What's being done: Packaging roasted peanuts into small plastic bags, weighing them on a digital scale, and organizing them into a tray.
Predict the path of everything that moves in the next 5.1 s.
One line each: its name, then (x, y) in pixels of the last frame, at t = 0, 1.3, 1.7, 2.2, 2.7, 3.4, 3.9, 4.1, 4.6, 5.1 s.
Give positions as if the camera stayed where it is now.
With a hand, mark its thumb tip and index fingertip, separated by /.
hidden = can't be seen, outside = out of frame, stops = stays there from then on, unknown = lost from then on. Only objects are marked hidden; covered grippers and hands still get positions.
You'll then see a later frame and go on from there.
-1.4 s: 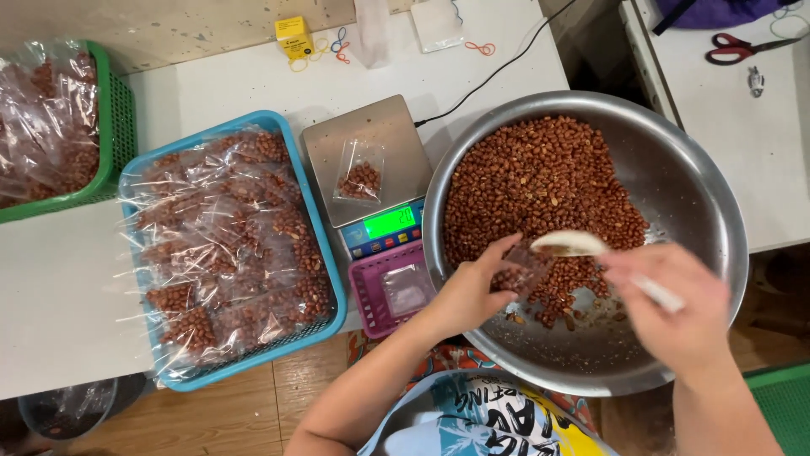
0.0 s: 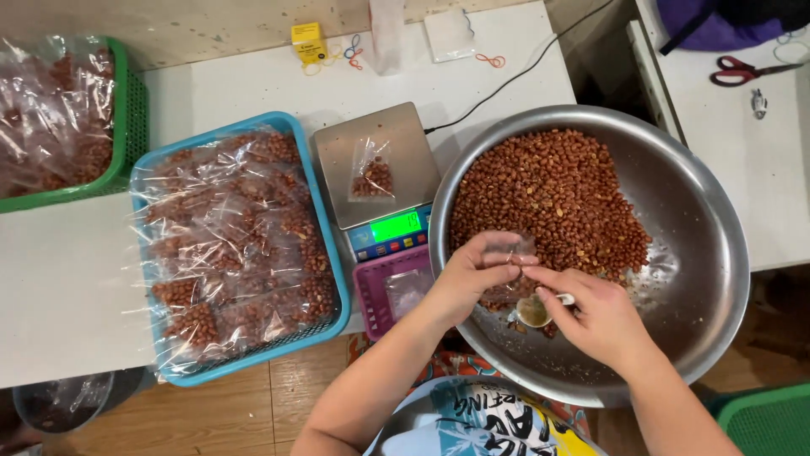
white plastic spoon: (547, 305) (507, 278) (500, 283) (498, 283) (579, 255) (545, 281) (532, 258) (526, 257) (571, 276) hidden
small clear peanut bag: (509, 269) (370, 165) (370, 165) (370, 165) (370, 165) (339, 175) (176, 215) (157, 302) (177, 310) hidden
small clear peanut bag: (372, 171) (341, 118) (416, 197) (400, 227) (488, 277) (378, 173) (400, 168) stops
left hand: (522, 270)/(519, 236) (329, 120)/(302, 86) (428, 208)/(383, 164) (421, 245)/(397, 202) (479, 308)/(485, 251) (368, 152)/(351, 147) (267, 186)/(257, 168) (186, 278)/(176, 265) (250, 269)/(216, 262) (411, 285)/(415, 269)
right hand: (546, 290)/(529, 275) (512, 282)/(507, 275) (514, 280)/(504, 273) (514, 279)/(502, 275) (602, 267)/(590, 248) (559, 303)/(553, 282) (547, 271)/(542, 255) (541, 269)/(539, 255) (576, 263)/(586, 266) (544, 265)/(559, 274)

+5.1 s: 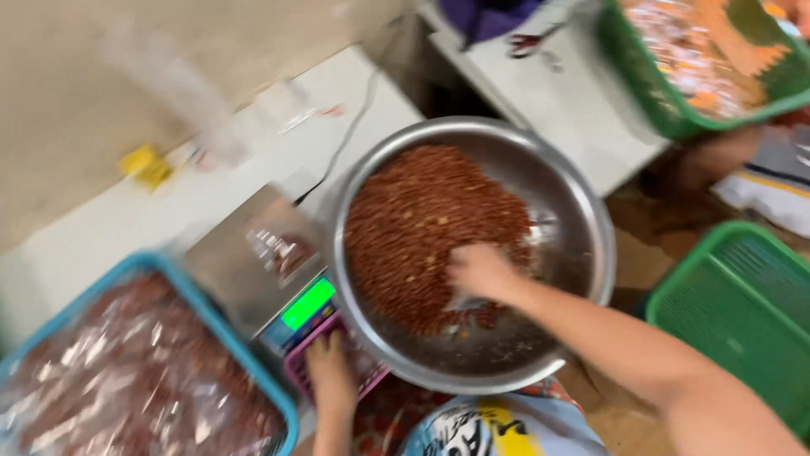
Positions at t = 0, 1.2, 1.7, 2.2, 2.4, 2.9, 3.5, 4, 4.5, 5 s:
white plastic spoon: hidden (478, 247) (452, 289) (448, 263) (466, 233) (466, 281) (425, 273) (427, 282) (414, 267) (426, 270)
small clear peanut bag: (281, 250) (281, 250) (281, 250) (281, 250) (281, 250) (254, 235) outside hidden hidden hidden
small clear peanut bag: hidden (412, 301) (452, 297) (444, 279) (443, 280) (298, 253) (285, 257) stops
left hand: (347, 352)/(343, 335) (398, 321)/(393, 299) (439, 310)/(441, 267) (445, 309)/(431, 266) (422, 283)/(431, 274) (263, 224)/(244, 227) outside (324, 386)/(319, 373) (360, 354)/(335, 333) (300, 362)/(307, 364)
right hand: (449, 275)/(466, 276) (500, 230)/(486, 233) (466, 297)/(449, 291) (468, 277)/(448, 264) (485, 248)/(476, 236) (486, 286)/(476, 276) (442, 273)/(432, 262) (430, 269)/(434, 274) (414, 254)/(408, 260) (438, 250)/(431, 257)

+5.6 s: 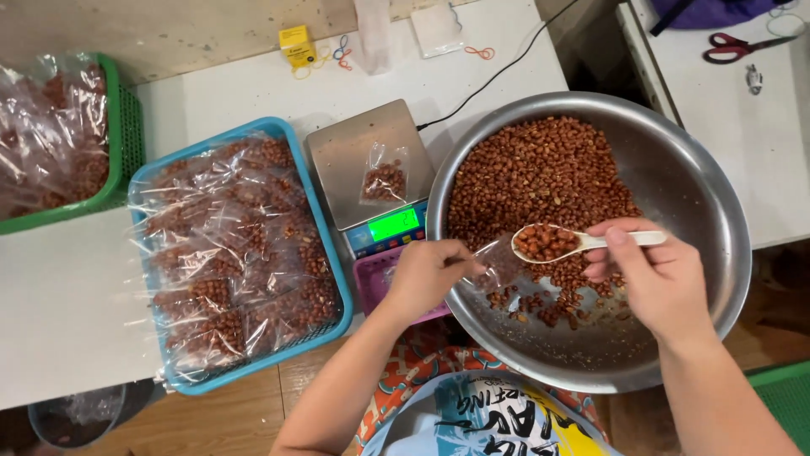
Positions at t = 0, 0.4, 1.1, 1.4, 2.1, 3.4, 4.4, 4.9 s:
white plastic spoon: (582, 242) (588, 239) (532, 274) (540, 285) (568, 299) (491, 268) (549, 263) (581, 248)
small clear peanut bag: (383, 176) (383, 176) (390, 141) (489, 227) (519, 278) (378, 190) stops
small clear peanut bag: (495, 263) (523, 246) (373, 186) (373, 186) (373, 186) (378, 152) (446, 238) (509, 266)
left hand: (477, 269)/(474, 270) (524, 258)/(523, 236) (379, 141)/(345, 113) (495, 222)/(484, 209) (525, 263)/(527, 258) (357, 149)/(362, 152) (459, 269)/(447, 215) (523, 297)/(516, 247)
right hand: (616, 236)/(597, 233) (599, 272)/(592, 261) (541, 285)/(538, 273) (551, 280)/(548, 258) (563, 292)/(538, 268) (500, 264)/(493, 263) (568, 254)/(557, 254) (594, 272)/(585, 256)

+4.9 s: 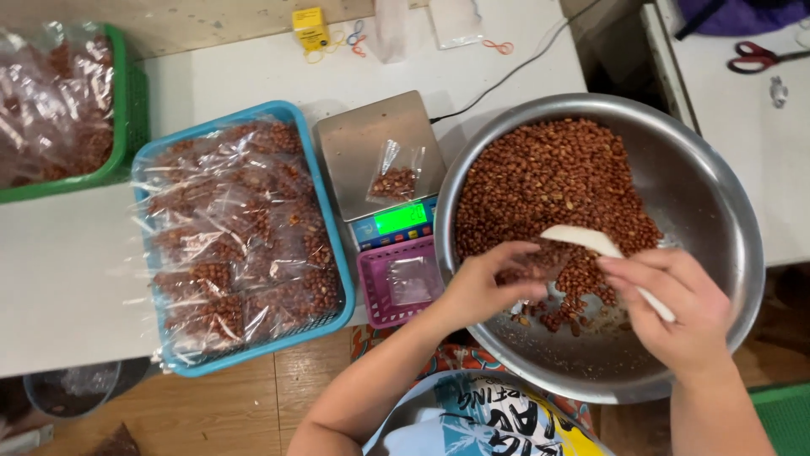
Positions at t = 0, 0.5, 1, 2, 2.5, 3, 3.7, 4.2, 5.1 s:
white plastic spoon: (607, 252) (546, 275) (560, 286) (589, 305) (591, 291) (571, 280) (560, 279) (525, 241) (554, 253)
small clear peanut bag: (395, 176) (380, 135) (518, 237) (542, 285) (410, 152) (412, 160) stops
small clear peanut bag: (532, 265) (400, 160) (400, 160) (400, 160) (394, 136) (220, 235) hidden hidden hidden
left hand: (542, 297)/(537, 246) (393, 138)/(378, 118) (525, 241)/(518, 214) (552, 254)/(553, 261) (404, 131)/(413, 134) (230, 252)/(216, 218) (324, 279)/(318, 264) (419, 269)/(421, 263) (416, 285)/(422, 252)
right hand: (618, 278)/(611, 261) (556, 290)/(550, 274) (569, 277)/(570, 259) (583, 293)/(559, 264) (599, 290)/(601, 250) (581, 278)/(580, 249) (560, 263)/(569, 270) (529, 228)/(523, 235) (579, 245)/(560, 245)

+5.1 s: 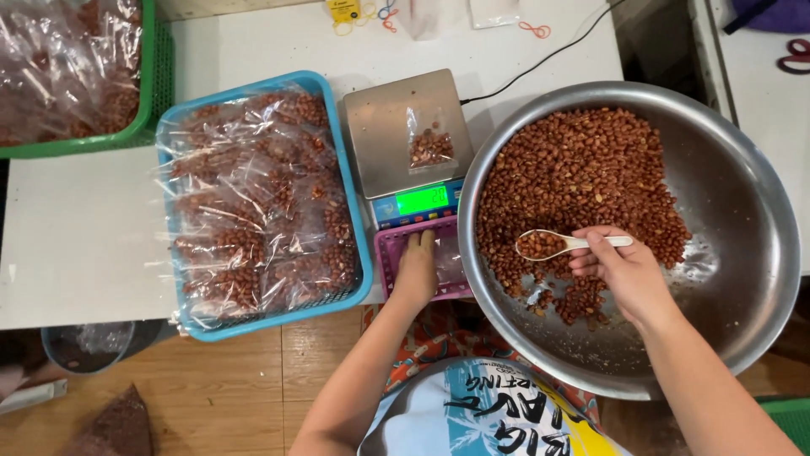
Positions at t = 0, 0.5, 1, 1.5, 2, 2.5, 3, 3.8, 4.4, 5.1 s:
white plastic spoon: (570, 243) (563, 243) (564, 243) (579, 242) (635, 231) (649, 230) (577, 258) (599, 298) (614, 308) (539, 253)
small clear peanut bag: (430, 141) (430, 141) (430, 141) (430, 141) (430, 141) (430, 141) (403, 109) (561, 255) (578, 289) (418, 156)
small clear peanut bag: hidden (434, 263) (430, 259) (427, 239) (521, 239) (571, 239) (426, 149) (426, 149) (426, 149) (407, 87)
left hand: (425, 271)/(433, 237) (434, 274)/(434, 258) (436, 285)/(440, 262) (419, 239)/(417, 238) (497, 246)/(489, 247) (560, 240)/(568, 223) (408, 109)/(402, 93) (569, 262)/(578, 242) (586, 283)/(594, 277) (406, 94)/(375, 50)
right hand: (595, 235)/(576, 235) (589, 234)/(571, 234) (588, 234)/(571, 235) (609, 236)/(589, 234) (676, 229)/(655, 223) (653, 258)/(653, 249) (591, 273)/(584, 259) (604, 278)/(583, 264) (624, 300)/(615, 254) (547, 261)/(545, 248)

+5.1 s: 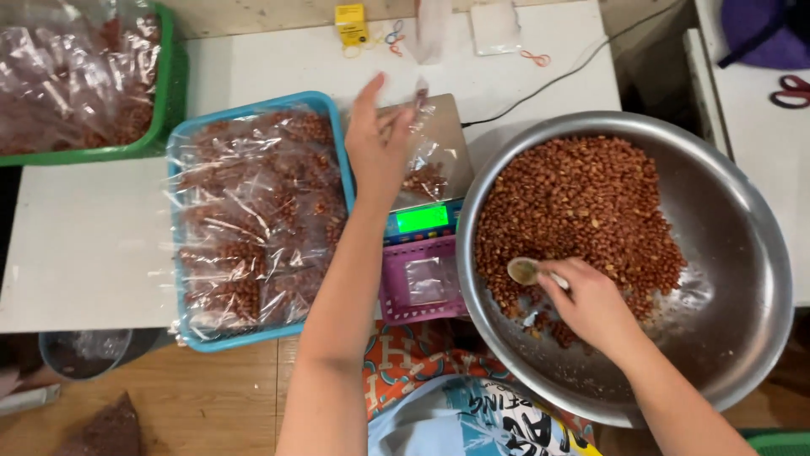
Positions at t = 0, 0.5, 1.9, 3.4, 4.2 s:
white plastic spoon: (537, 274) (512, 276) (606, 266) (532, 266) (552, 251)
small clear peanut bag: (424, 175) (424, 175) (410, 158) hidden hidden
small clear peanut bag: (411, 111) (473, 236) (428, 176) (419, 164) (419, 164)
left hand: (410, 117)/(381, 77) (448, 218)/(458, 199) (417, 158)/(422, 162) (420, 276)/(421, 258) (418, 259)/(425, 264)
right hand: (544, 281)/(543, 268) (528, 270)/(520, 267) (623, 292)/(620, 269) (529, 254)/(543, 264) (573, 243)/(560, 245)

